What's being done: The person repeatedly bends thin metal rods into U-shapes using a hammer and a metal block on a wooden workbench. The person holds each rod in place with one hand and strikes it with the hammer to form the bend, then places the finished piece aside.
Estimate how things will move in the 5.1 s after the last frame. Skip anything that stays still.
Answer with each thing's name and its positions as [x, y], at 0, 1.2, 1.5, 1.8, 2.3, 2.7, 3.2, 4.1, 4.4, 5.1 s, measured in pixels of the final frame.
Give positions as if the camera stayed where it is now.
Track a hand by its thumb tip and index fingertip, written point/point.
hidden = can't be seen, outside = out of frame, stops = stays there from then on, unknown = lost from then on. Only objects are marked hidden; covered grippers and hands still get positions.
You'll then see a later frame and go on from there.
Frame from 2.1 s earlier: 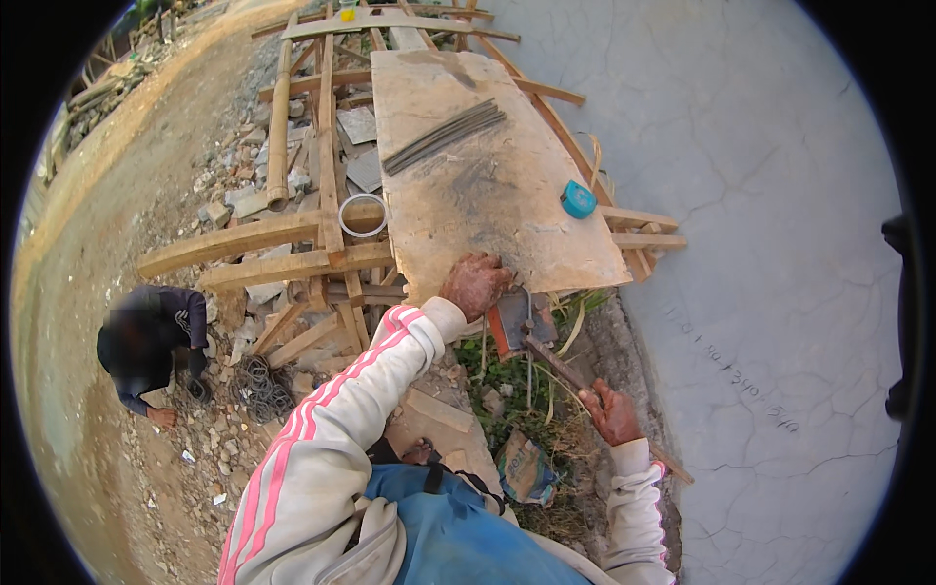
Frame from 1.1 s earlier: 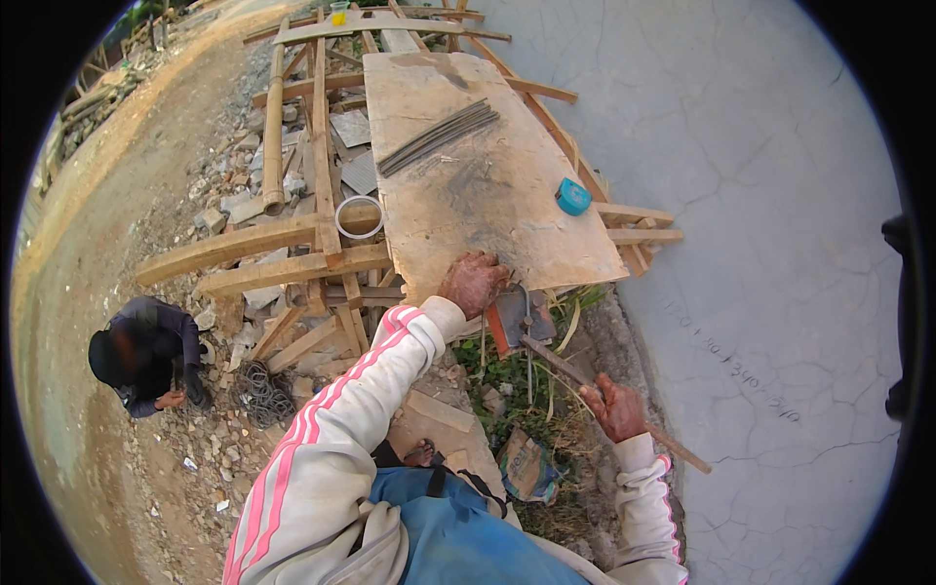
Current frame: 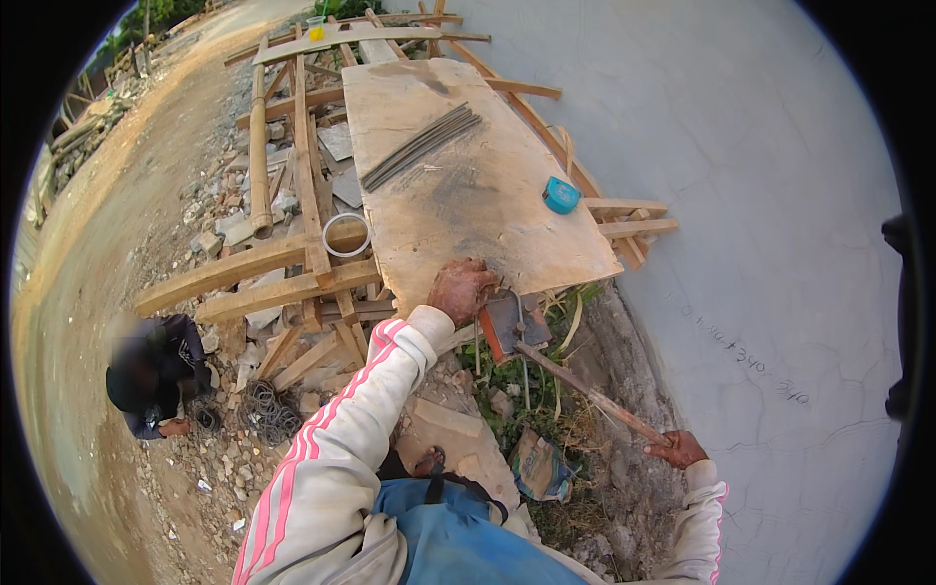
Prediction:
rusty steel rebar bending lever: [601, 401] [608, 408] [596, 427] [589, 436] [562, 469] [537, 472] [537, 471] [530, 470] [509, 468] [497, 471]
left hand: [489, 290]/[492, 284] [490, 289]/[492, 284] [489, 289]/[490, 283] [494, 293]/[494, 279] [482, 367]/[492, 325] [479, 384]/[488, 337] [483, 386]/[492, 345] [479, 384]/[492, 344] [474, 372]/[491, 340] [470, 367]/[489, 339]
right hand: [642, 448]/[654, 453] [656, 443]/[662, 446] [641, 471]/[646, 474] [632, 486]/[636, 490] [582, 536]/[584, 543] [529, 557]/[533, 567] [514, 547]/[523, 567] [512, 548]/[518, 571] [474, 542]/[478, 573] [459, 545]/[459, 571]

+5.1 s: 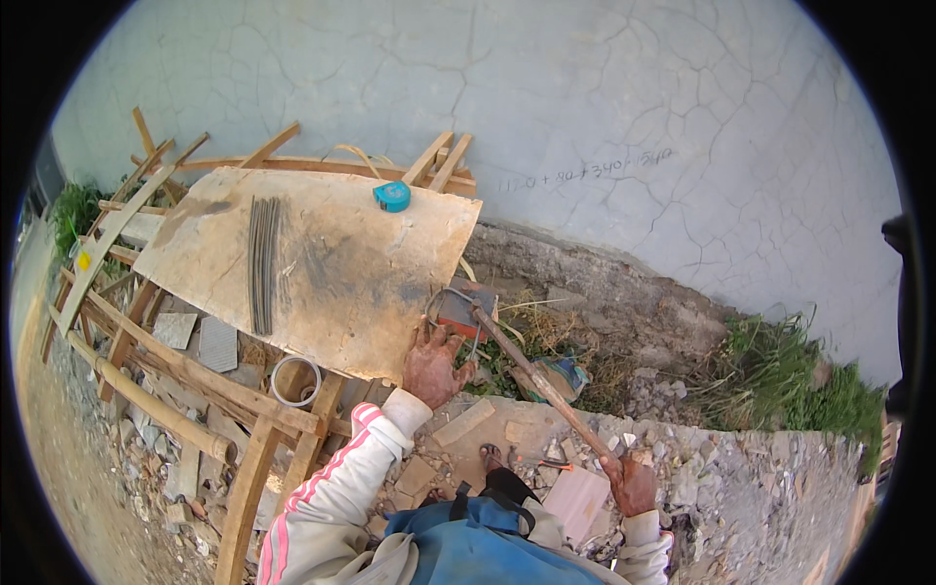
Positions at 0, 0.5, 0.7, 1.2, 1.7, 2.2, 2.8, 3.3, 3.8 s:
rusty steel rebar bending lever: [557, 401] [543, 404] [531, 421] [539, 413] [520, 429] [537, 410] [485, 325] [513, 306] [498, 273]
left hand: [470, 365]/[458, 336] [465, 362]/[459, 335] [459, 359]/[458, 336] [458, 362]/[457, 339] [449, 355]/[453, 336] [454, 358]/[451, 332] [429, 310]/[423, 301] [431, 305]/[431, 300] [433, 331]/[420, 322]
right hand: [601, 460]/[618, 474] [581, 478]/[597, 497] [563, 498]/[576, 516] [580, 488]/[592, 508] [547, 512]/[560, 520] [576, 499]/[592, 512] [465, 365]/[461, 376] [473, 334]/[464, 342] [491, 313]/[492, 326]

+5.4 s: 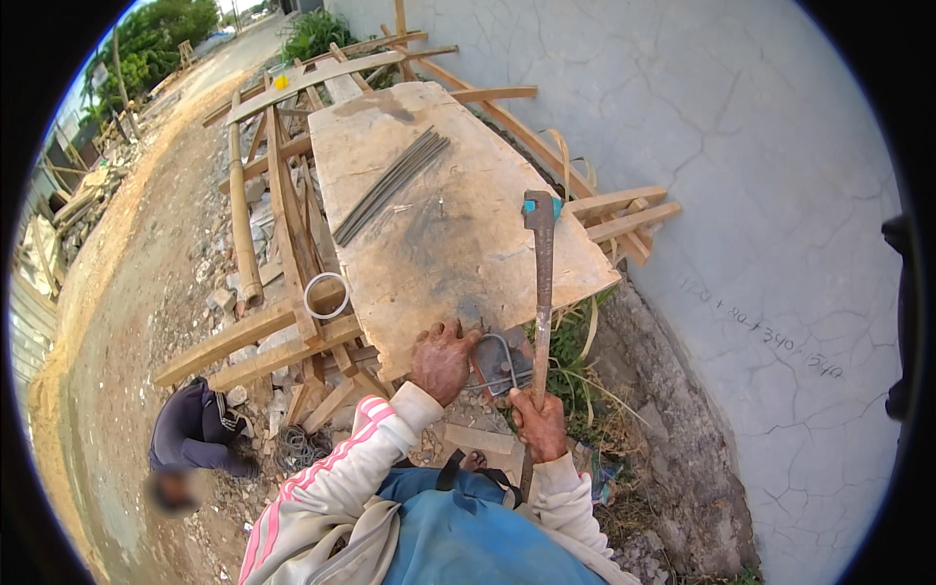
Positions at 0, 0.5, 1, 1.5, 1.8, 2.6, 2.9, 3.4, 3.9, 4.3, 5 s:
rusty steel rebar bending lever: [543, 339] [552, 337] [614, 416] [613, 417] [613, 410] [612, 411] [608, 410] [613, 416] [623, 419] [621, 433] [589, 477]
right hand: [515, 391]/[512, 406] [530, 380]/[531, 396] [618, 441]/[628, 449] [635, 431]/[648, 434] [638, 426]/[650, 428] [637, 428]/[648, 428] [635, 427]/[647, 428] [641, 441]/[659, 442] [682, 453]/[691, 459] [680, 473]/[688, 483] [623, 556]/[625, 567]

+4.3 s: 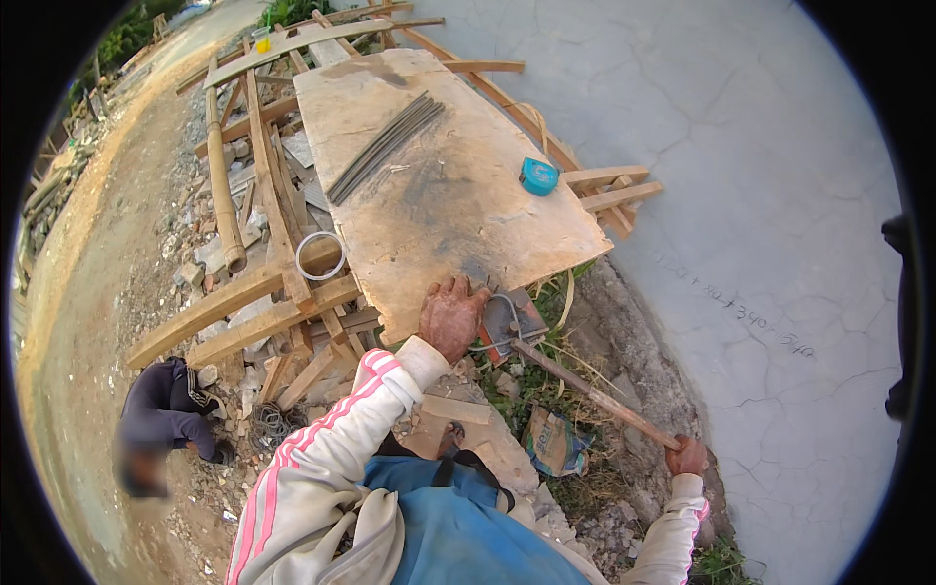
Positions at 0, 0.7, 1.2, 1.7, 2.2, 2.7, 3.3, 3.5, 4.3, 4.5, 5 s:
rusty steel rebar bending lever: [607, 402] [580, 445] [539, 467] [534, 455] [532, 455] [532, 457] [531, 457] [527, 457] [494, 477] [486, 478] [456, 476]
left hand: [476, 310]/[485, 296] [480, 310]/[489, 296] [492, 307]/[498, 288] [488, 348]/[493, 339] [484, 343]/[491, 341] [484, 345]/[491, 342] [483, 345]/[496, 337] [483, 344]/[496, 338] [485, 345]/[495, 342] stops
right hand: [666, 439]/[674, 449] [620, 521]/[622, 532] [516, 568]/outside [525, 562]/[517, 577] [526, 561]/[520, 575] [524, 564]/[518, 578] [526, 564]/[520, 579] [521, 566]/[515, 579] [457, 571]/outside [440, 568]/[440, 583] [395, 547]/[396, 564]

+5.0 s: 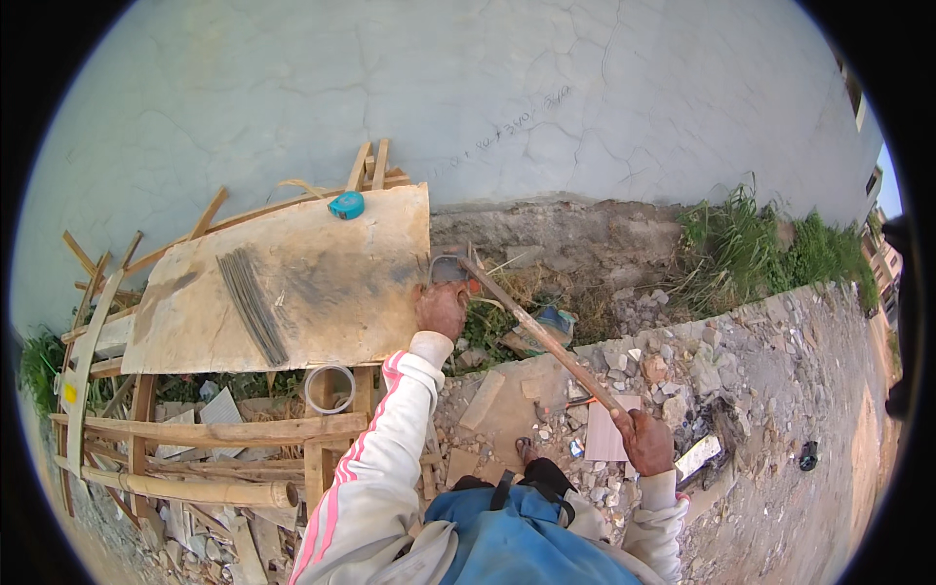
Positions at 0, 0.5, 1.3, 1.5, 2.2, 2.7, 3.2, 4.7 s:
rusty steel rebar bending lever: [559, 352] [555, 352] [551, 221] [549, 200] [534, 204] [591, 171] [563, 260] [530, 224]
thin bent steel rod: [448, 269] [447, 271] [442, 287] [448, 274] [436, 281] [433, 287] [437, 286] [442, 281]
left hand: [460, 296]/[464, 294] [462, 302]/[463, 298] [423, 292]/[421, 291] [434, 278]/[435, 284] [426, 299]/[419, 292] [410, 293]/[399, 288] [408, 292]/[400, 289] [417, 290]/[408, 282]
right hand: [614, 413]/[628, 427] [618, 416]/[636, 432] [615, 323]/[611, 345] [615, 296]/[609, 318] [612, 281]/[603, 302] [625, 274]/[613, 291] [595, 286]/[594, 292] [540, 221]/[549, 211]

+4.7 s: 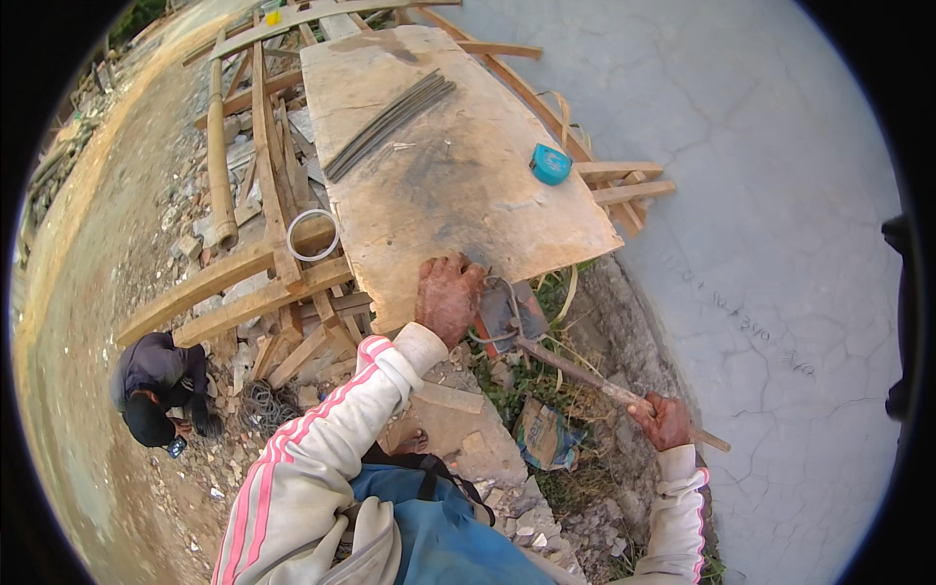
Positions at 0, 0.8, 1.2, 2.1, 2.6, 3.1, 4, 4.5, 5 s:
rusty steel rebar bending lever: [622, 395] [616, 392] [615, 393] [576, 445] [526, 461] [530, 459] [524, 458] [521, 481] [474, 479]
left hand: [476, 285]/[481, 271] [478, 285]/[481, 273] [477, 283]/[479, 273] [480, 281]/[482, 268] [489, 282]/[495, 273] [494, 361]/[497, 334] [502, 354]/[497, 334] [498, 353]/[497, 335] [494, 351]/[500, 337]
right hand: [627, 408]/[647, 414] [622, 406]/[642, 411] [621, 408]/[641, 410] [575, 459]/[589, 477] [515, 479]/[523, 500] [519, 478]/[525, 502] [511, 494]/[521, 510] [494, 578]/outside [422, 559]/[414, 576]

